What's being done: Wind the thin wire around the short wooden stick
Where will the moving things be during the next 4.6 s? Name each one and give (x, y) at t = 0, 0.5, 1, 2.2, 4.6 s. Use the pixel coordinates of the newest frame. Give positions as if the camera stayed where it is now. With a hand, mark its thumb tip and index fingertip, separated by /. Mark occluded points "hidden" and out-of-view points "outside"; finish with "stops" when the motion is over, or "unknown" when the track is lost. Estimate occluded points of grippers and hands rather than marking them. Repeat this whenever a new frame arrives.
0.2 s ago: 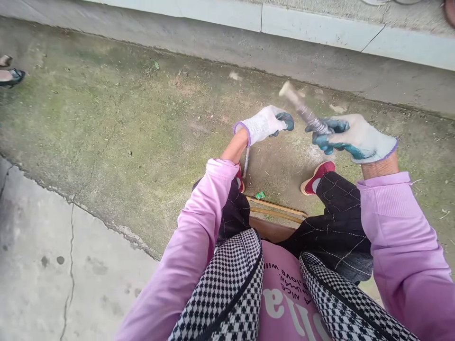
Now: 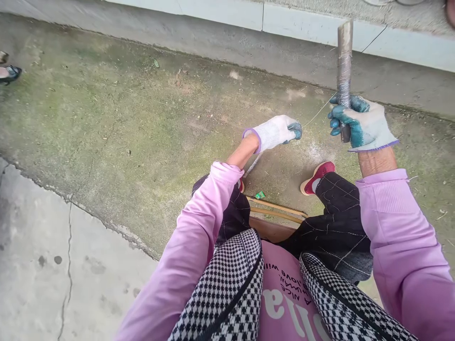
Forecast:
short wooden stick with wire coil: (344, 83) (299, 142) (319, 94) (303, 116) (300, 120)
thin wire: (317, 113) (311, 116) (306, 118) hidden hidden
slender wire-wrapped twig: (252, 166) (252, 162) (255, 163) (258, 170) (259, 152)
left hand: (293, 136)/(293, 141) (281, 124)/(283, 129) (288, 126)/(290, 131) (289, 126)/(294, 131) (291, 131)/(293, 135)
right hand: (327, 116)/(330, 105) (315, 150)/(314, 151) (316, 134)/(313, 124) (308, 143)/(308, 135) (309, 142)/(307, 138)

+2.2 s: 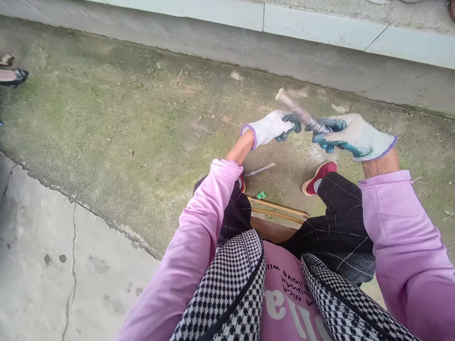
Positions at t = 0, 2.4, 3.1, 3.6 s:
short wooden stick with wire coil: (304, 117) (302, 121) (296, 142) (301, 132)
slender wire-wrapped twig: (259, 170) (261, 152) (266, 149) (271, 138)
left hand: (290, 126)/(296, 131) (293, 131)/(295, 135) (284, 130)/(287, 135) (289, 127)/(289, 126)
right hand: (310, 143)/(310, 135) (311, 142)/(309, 138) (313, 150)/(312, 149) (313, 150)/(310, 143)

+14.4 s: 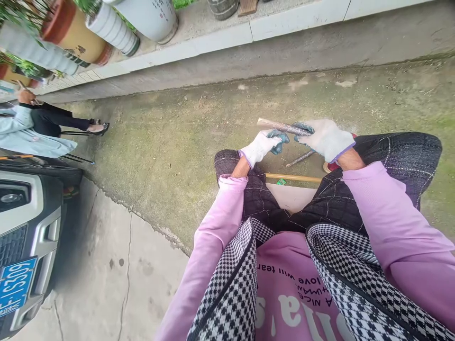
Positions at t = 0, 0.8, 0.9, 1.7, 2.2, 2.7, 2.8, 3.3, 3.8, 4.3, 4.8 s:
short wooden stick with wire coil: (284, 127) (271, 128) (272, 127) (273, 124) (266, 120) (286, 145) (285, 158) (276, 126) (289, 150) (274, 129) (273, 130)
thin wire: hidden hidden hidden hidden hidden hidden (289, 147) (283, 134) hidden hidden hidden
slender wire-wrapped twig: (300, 158) (299, 160) (299, 160) (299, 160) (306, 165) (308, 166) (308, 165) (307, 166) (306, 161) (306, 166) (308, 166)
left hand: (283, 139)/(286, 141) (279, 109)/(274, 127) (278, 112)/(274, 126) (283, 137)/(278, 135) (270, 130)/(266, 124) (289, 156)/(287, 153) (282, 169)/(280, 168) (278, 135)/(277, 129) (296, 155)/(289, 162) (281, 136)/(273, 136) (284, 127)/(277, 138)
right hand: (295, 138)/(288, 132) (278, 133)/(283, 143) (278, 136)/(282, 141) (276, 144)/(275, 144) (283, 133)/(282, 137) (285, 135)/(285, 140) (290, 140)/(288, 143) (288, 133)/(285, 136) (292, 138)/(290, 140) (291, 136)/(288, 140) (283, 136)/(288, 136)

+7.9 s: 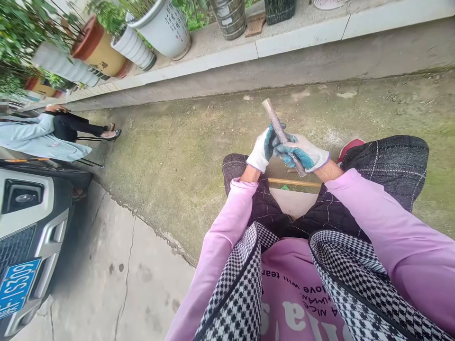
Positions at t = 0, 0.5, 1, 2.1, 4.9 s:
short wooden stick with wire coil: (283, 137) (299, 130) (293, 160) (297, 164) hidden
thin wire: hidden hidden (282, 152) (290, 159) hidden
slender wire-wrapped twig: (293, 170) (296, 175) (292, 178) (289, 177) (283, 179)
left hand: (278, 118)/(280, 128) (284, 140)/(280, 141) (281, 146)/(277, 147) (282, 153)/(283, 154) (282, 143)/(283, 144)
right hand: (272, 151)/(277, 143) (301, 147)/(301, 143) (301, 171)/(298, 165) (313, 171)/(312, 168) unknown

